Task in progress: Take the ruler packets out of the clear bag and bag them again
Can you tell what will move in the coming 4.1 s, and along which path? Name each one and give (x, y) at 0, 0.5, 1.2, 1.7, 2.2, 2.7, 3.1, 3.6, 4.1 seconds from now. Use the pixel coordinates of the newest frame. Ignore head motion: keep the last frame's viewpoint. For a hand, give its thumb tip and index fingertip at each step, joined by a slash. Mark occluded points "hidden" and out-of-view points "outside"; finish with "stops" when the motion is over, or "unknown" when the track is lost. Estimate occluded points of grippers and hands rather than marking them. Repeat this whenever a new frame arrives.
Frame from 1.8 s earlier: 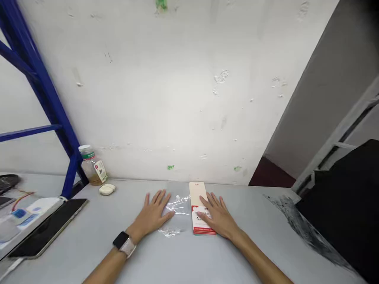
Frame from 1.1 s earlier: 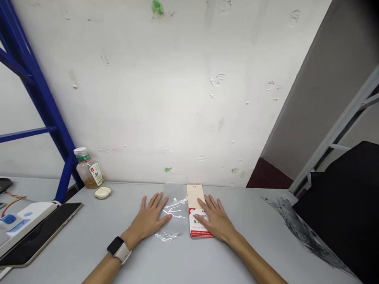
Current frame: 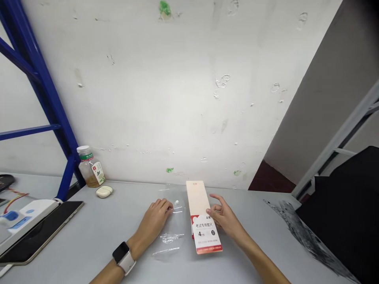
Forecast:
red-label ruler packet: (202, 216) (197, 228) (176, 239) (179, 227) (153, 216) (147, 209) (141, 211) stops
red-label ruler packet: hidden (199, 205) (199, 205) (199, 205) (199, 205) (199, 205) (202, 212) (195, 221) (192, 225)
clear plastic bag: (172, 223) (177, 235) (175, 237) (179, 229) (153, 217) (147, 210) (141, 212) stops
clear plastic bag: hidden hidden hidden hidden (174, 215) (174, 215) (174, 215) (169, 226) (170, 229)
left hand: (171, 208)/(173, 213) (181, 219)/(183, 224) (186, 224)/(186, 233) (177, 207)/(176, 210) (153, 197)/(155, 196) (157, 204)/(160, 202) (174, 218)/(179, 207) (173, 212)/(175, 215) (175, 213)/(179, 215)
right hand: (206, 208)/(208, 197) (202, 217)/(200, 208) (185, 233)/(185, 219) (191, 225)/(194, 228) (206, 213)/(203, 216) (207, 232)/(206, 214) (208, 218)/(210, 216) (201, 215)/(203, 203) (200, 221)/(199, 206)

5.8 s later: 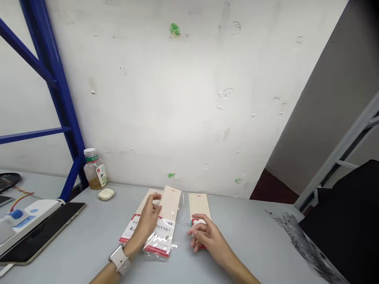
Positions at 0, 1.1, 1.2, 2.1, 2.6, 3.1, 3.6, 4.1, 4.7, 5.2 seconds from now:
red-label ruler packet: (200, 215) (203, 223) (203, 222) (197, 236) (194, 235) (181, 236) (176, 235) (180, 226) (148, 212) (146, 213)
teal-label ruler packet: hidden hidden hidden (202, 210) (202, 210) (202, 210) (202, 210) (202, 210) (202, 210) (204, 221)
clear plastic bag: hidden (148, 213) (147, 211) (141, 215) (141, 215) (141, 215) (141, 215) (141, 215) hidden hidden
clear plastic bag: hidden (171, 221) (171, 221) (168, 236) (173, 241) (176, 242) (174, 239) (179, 229) (147, 215) (146, 215)
right hand: (193, 230)/(192, 220) (209, 245)/(208, 227) (210, 243)/(209, 227) (201, 228)/(202, 218) (199, 230)/(199, 218) (189, 236)/(191, 224) (184, 236)/(185, 225) (189, 229)/(190, 214) (199, 222)/(196, 217) (204, 244)/(205, 220)

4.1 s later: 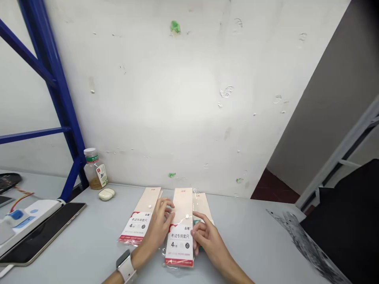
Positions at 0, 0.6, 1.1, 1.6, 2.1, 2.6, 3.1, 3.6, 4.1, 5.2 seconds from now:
red-label ruler packet: (181, 226) (149, 213) (147, 213) (143, 214) (143, 214) (143, 214) (143, 214) (143, 214) (143, 214) hidden
teal-label ruler packet: (204, 213) (204, 213) (205, 221) (201, 229) (196, 236) (189, 235) (182, 238) (189, 225) (181, 228) (163, 216)
clear plastic bag: (180, 229) (148, 215) (147, 215) (142, 216) (142, 216) (142, 216) (142, 216) (142, 216) (142, 216) hidden
clear plastic bag: hidden (169, 224) (169, 224) (168, 230) (168, 238) (172, 243) (173, 242) (179, 228) (180, 230) (162, 219)
left hand: (173, 211)/(175, 210) (141, 198)/(147, 197) (150, 204)/(158, 204) (172, 220)/(179, 214) (176, 219)/(176, 225) (179, 224)/(178, 231) (181, 224)/(182, 233) (176, 213)/(176, 206) (181, 221)/(181, 209) (161, 204)/(158, 200)
right hand: (190, 229)/(191, 214) (200, 222)/(197, 217) (205, 244)/(206, 220) unknown

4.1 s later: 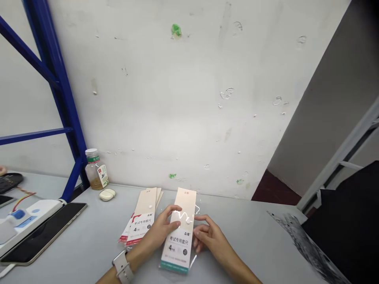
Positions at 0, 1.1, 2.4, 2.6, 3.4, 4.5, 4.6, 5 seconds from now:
teal-label ruler packet: (181, 229) (163, 216) (182, 217) stops
clear plastic bag: (180, 231) (162, 220) (182, 219) stops
left hand: (181, 222)/(181, 210) (161, 204)/(158, 200) (174, 254)/(186, 224) (178, 238)/(179, 212) (166, 222)/(169, 205) (170, 219)/(169, 203) unknown
right hand: (194, 230)/(193, 223) (200, 224)/(199, 220) (204, 219)/(202, 218) (207, 219)/(204, 213) (203, 227)/(205, 208) unknown

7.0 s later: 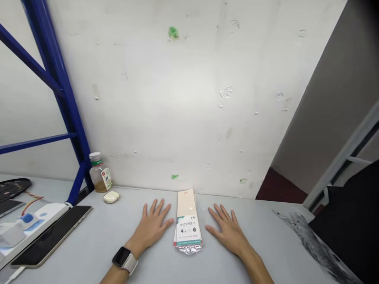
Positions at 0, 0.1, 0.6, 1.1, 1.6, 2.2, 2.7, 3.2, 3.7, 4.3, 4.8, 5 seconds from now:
teal-label ruler packet: (188, 217) (188, 217) (188, 217) (188, 217) (188, 217) (189, 213) (197, 219) (219, 222) stops
clear plastic bag: (188, 219) (188, 219) (188, 219) (188, 219) (188, 219) (189, 215) (186, 220) (163, 222) (161, 223) (160, 217) hidden hidden
right hand: (207, 226)/(209, 209) (207, 226)/(210, 209) (208, 225)/(211, 209) (209, 225)/(211, 210) (205, 220)/(201, 219) (199, 218)/(198, 226) (204, 215)/(206, 227) (225, 219)/(233, 231) (226, 219)/(230, 227) (197, 228)/(195, 223) (197, 222)/(198, 228) (196, 224)/(198, 230)

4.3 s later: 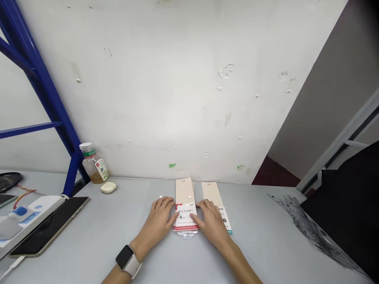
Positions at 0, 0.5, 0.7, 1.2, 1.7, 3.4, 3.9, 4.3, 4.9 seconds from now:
red-label ruler packet: hidden hidden hidden (176, 221) (176, 221) (187, 203) (182, 208) (186, 208) (187, 209)
red-label ruler packet: (185, 205) (185, 204) (185, 205) (191, 206) (216, 205) (213, 203) stops
clear plastic bag: hidden hidden hidden hidden (185, 207) (187, 205) (183, 210) (185, 211) (163, 215)
clear plastic bag: (185, 207) (185, 205) (184, 206) (184, 209) (160, 211) hidden hidden hidden hidden
left hand: (176, 212)/(179, 204) (175, 201)/(175, 197) (175, 203)/(175, 198) (175, 204)/(177, 196) (151, 198)/(155, 190) (170, 198)/(172, 191) (174, 199)/(173, 193) (176, 201)/(173, 193) (161, 196)/(164, 194)
right hand: (194, 213)/(193, 209) (194, 208)/(195, 213) (193, 209)/(196, 215) (199, 204)/(201, 212) (222, 199)/(226, 211) (198, 202)/(196, 207) (193, 207)/(192, 214) (194, 206)/(196, 213) (201, 206)/(200, 210)

